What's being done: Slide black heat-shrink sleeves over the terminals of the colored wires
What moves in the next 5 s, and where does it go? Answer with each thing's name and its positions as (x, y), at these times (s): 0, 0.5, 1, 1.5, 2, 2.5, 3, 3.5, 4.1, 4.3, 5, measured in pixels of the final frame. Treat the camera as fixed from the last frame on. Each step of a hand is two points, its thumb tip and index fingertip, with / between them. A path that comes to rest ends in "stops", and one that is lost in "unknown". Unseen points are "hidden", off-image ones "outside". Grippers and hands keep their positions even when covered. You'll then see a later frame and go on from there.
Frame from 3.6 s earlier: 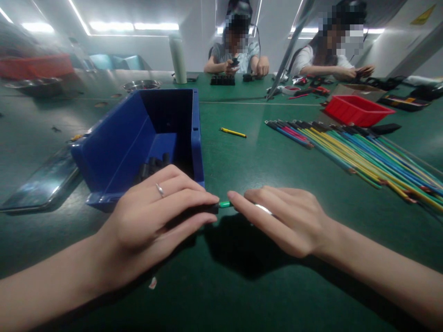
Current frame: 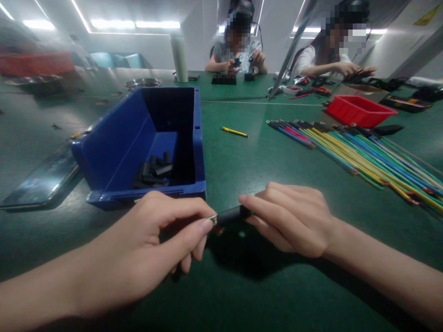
green wire with ring terminal: (214, 219) (213, 220) (212, 212) (210, 202) (211, 208) (212, 210) (212, 208) (211, 203) (213, 206) (220, 201) (281, 147)
black heat-shrink sleeve: (230, 216) (231, 216) (230, 208) (230, 197) (229, 204) (229, 206) (228, 202) (229, 200) (230, 201) (239, 195) (271, 144)
left hand: (218, 223)/(209, 256) (217, 222)/(204, 258) (215, 214)/(205, 246) (214, 208)/(207, 219) (218, 212)/(209, 226) (219, 211)/(210, 229) (218, 206)/(206, 224) (214, 203)/(206, 218) (215, 205)/(209, 223) (212, 203)/(208, 220) (205, 212)/(202, 225)
right hand: (250, 216)/(237, 204) (251, 216)/(240, 204) (254, 208)/(241, 198) (253, 195)/(240, 195) (243, 207)/(234, 192) (244, 204)/(236, 196) (253, 198)/(236, 190) (255, 196)/(240, 192) (246, 201)/(235, 188) (258, 190)/(244, 183) (287, 152)/(280, 148)

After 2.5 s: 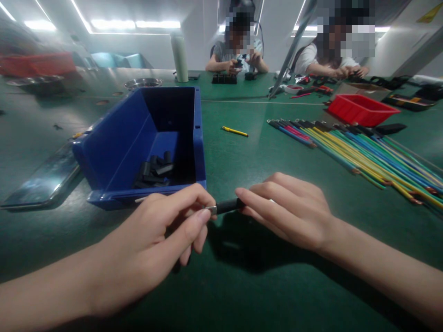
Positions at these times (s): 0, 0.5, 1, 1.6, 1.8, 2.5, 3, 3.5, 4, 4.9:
green wire with ring terminal: (213, 209) (212, 208) (211, 203) (213, 205) (220, 200) (282, 146) (274, 157) (278, 154) (281, 152) (291, 137)
black heat-shrink sleeve: (230, 206) (229, 202) (230, 200) (231, 201) (240, 195) (271, 144) (262, 152) (263, 151) (264, 150) (275, 129)
left hand: (219, 211)/(211, 229) (218, 206)/(207, 223) (215, 203)/(207, 218) (215, 205)/(209, 223) (213, 203)/(208, 220) (206, 212)/(202, 225) (207, 214)/(205, 230) (209, 214)/(208, 226) (209, 215)/(210, 229) (208, 220)/(209, 231)
right hand: (245, 204)/(237, 196) (253, 198)/(237, 190) (256, 195)/(240, 192) (247, 201)/(235, 188) (259, 190)/(245, 183) (288, 152)/(281, 148) (276, 161)/(273, 158) (295, 162)/(296, 167) (308, 154)/(307, 157) (311, 144)/(318, 152)

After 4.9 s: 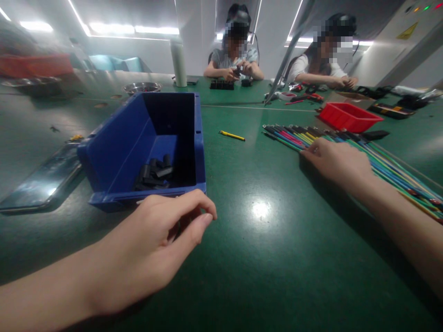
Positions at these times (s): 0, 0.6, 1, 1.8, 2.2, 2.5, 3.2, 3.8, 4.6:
short yellow-green wire: (233, 136) (233, 136) (233, 136) (233, 136) (233, 136) (229, 133) (227, 142) (225, 151) (229, 152)
left hand: (212, 217)/(211, 229) (212, 220)/(213, 231) (211, 223)/(214, 235) (201, 239)/(202, 248) (197, 240)/(199, 249) (199, 238)/(202, 245) (204, 238)/(205, 242) (203, 236)/(204, 243) (182, 223)/(207, 223)
right hand: (303, 149)/(309, 156) (294, 152)/(297, 152) (293, 152)/(293, 150) (261, 154)/(258, 152) (252, 153)/(249, 150) (235, 149)/(233, 138) (235, 148)/(229, 140) (237, 153)/(231, 153) (238, 159)/(227, 147)

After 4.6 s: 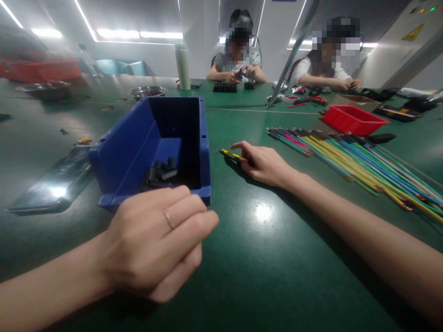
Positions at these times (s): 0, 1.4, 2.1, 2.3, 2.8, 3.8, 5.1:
short yellow-green wire: (233, 156) (236, 158) (237, 161) (236, 164) (245, 178) (244, 208) (241, 215)
black heat-shrink sleeve: hidden hidden (206, 192) (208, 194) (211, 199) (215, 207) (218, 217)
left hand: (191, 227)/(215, 227) (191, 180)/(180, 180) (206, 202)/(213, 180) (209, 204)/(215, 186) (212, 205)/(218, 192) (219, 217)/(221, 198) (227, 235)/(230, 202)
right hand: (242, 163)/(231, 151) (236, 163)/(228, 158) (239, 165)/(233, 163) (241, 168)/(234, 165) (248, 182)/(243, 181) (257, 209)/(240, 211) (253, 219)/(242, 213)

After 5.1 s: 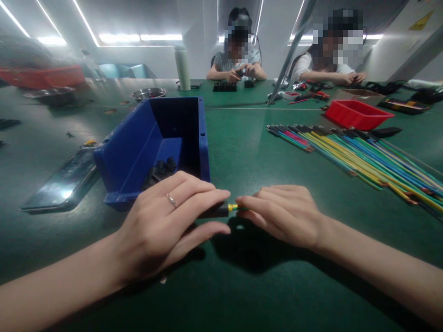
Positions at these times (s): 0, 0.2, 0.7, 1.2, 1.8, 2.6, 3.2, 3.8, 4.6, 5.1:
short yellow-green wire: (236, 207) (242, 204) (252, 195) (256, 199) (257, 204) (255, 208) (253, 212) (251, 195) (244, 189) (241, 186)
black heat-shrink sleeve: (215, 210) (219, 207) (227, 197) (231, 202) (236, 207) (232, 209) (230, 212) (228, 196) (222, 190) (219, 187)
left hand: (224, 227)/(226, 196) (213, 223)/(221, 191) (203, 202)/(216, 196) (207, 204)/(215, 198) (216, 212)/(219, 203) (204, 205)/(205, 221) (204, 204)/(206, 222) (201, 191)/(202, 206) (197, 184)/(200, 200) (195, 186)/(197, 199)
right hand: (248, 212)/(238, 206) (253, 205)/(240, 204) (258, 194)/(246, 195) (255, 201)/(239, 195) (247, 208)/(237, 201) (242, 209)/(232, 204) (235, 215)/(231, 209) (252, 183)/(260, 201) (241, 179)/(262, 206) (238, 183)/(253, 195)

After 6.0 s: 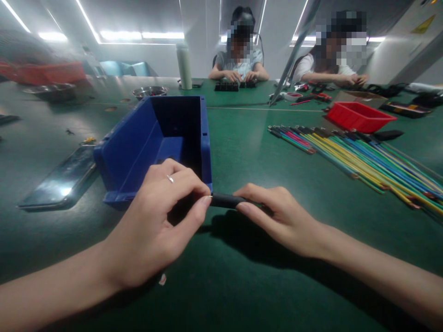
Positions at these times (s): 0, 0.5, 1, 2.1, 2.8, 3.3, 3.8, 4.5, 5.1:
short yellow-green wire: (211, 198) (212, 199) (210, 196) (253, 188) (252, 188) (251, 186) (245, 185) (245, 187) (251, 194)
black heat-shrink sleeve: (228, 201) (229, 202) (227, 198) (229, 188) (227, 188) (226, 186) (226, 186) (226, 187) (227, 193)
left hand: (203, 191)/(204, 207) (205, 193)/(207, 210) (201, 193)/(204, 207) (199, 186)/(205, 190) (200, 187)/(201, 194) (201, 186)/(203, 190) (201, 184)/(203, 187) (203, 186)/(209, 188) (203, 187)/(202, 197)
right hand: (231, 207)/(230, 214) (232, 207)/(234, 213) (233, 198)/(234, 208) (244, 188)/(251, 200) (242, 190)/(246, 199) (241, 188)/(247, 198) (240, 187)/(245, 199) (240, 190)/(240, 189) (240, 198)/(242, 197)

